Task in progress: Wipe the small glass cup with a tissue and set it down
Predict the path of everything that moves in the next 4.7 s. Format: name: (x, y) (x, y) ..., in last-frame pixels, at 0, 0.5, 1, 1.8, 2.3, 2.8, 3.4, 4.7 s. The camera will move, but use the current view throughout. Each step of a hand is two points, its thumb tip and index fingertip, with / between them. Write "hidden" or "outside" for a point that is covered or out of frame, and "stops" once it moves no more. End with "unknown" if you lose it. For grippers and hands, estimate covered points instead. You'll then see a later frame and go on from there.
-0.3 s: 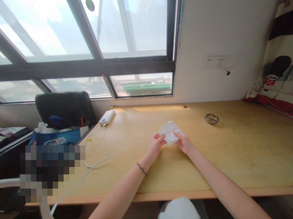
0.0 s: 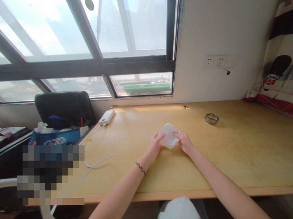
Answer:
right hand: (174, 133)/(172, 132) (177, 131)/(175, 132) (173, 134)/(171, 133) (174, 133)/(172, 133) (174, 133)/(172, 131) (179, 129)/(178, 128) (177, 136)/(176, 135) (180, 137)/(177, 139)

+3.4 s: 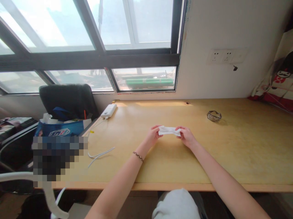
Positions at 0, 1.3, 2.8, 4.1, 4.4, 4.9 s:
left hand: (162, 129)/(163, 128) (164, 128)/(164, 127) (165, 130)/(164, 126) (165, 130)/(166, 129) (168, 130)/(168, 130) (170, 132)/(170, 131)
right hand: (178, 131)/(177, 130) (181, 132)/(178, 134) (181, 129)/(180, 129) (180, 128)/(181, 127) (181, 125)/(182, 122) (178, 126)/(179, 128)

